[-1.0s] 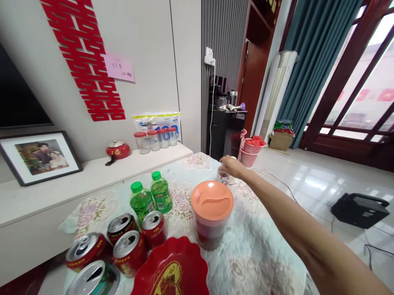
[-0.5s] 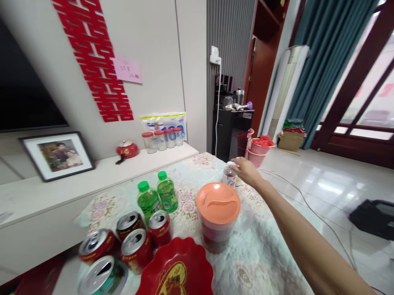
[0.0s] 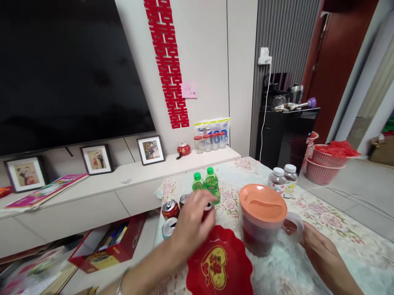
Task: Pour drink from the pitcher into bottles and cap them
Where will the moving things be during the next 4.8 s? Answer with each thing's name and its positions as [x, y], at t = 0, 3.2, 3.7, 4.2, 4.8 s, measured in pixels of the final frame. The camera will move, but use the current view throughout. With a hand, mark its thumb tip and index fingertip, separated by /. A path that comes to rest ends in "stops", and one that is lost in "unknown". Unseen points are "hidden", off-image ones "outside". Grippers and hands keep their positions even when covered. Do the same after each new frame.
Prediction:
green plastic bottle: [198, 186] [243, 283] [241, 278] [226, 263] [214, 257]
green bottle cap: [198, 175] hidden hidden [287, 283] [281, 285]
left hand: [211, 212]/[219, 204] [244, 272]/[250, 269] [243, 276]/[249, 265] [234, 277]/[229, 245] [224, 256]/[213, 233]

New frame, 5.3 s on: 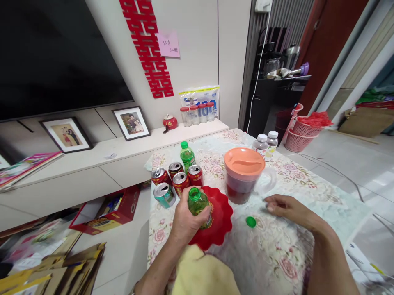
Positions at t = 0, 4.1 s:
clear pitcher with orange lid: [243, 175] [192, 209]
green plastic bottle: [199, 207] [204, 200]
right hand: [264, 203]/[266, 204] [244, 175]/[267, 183]

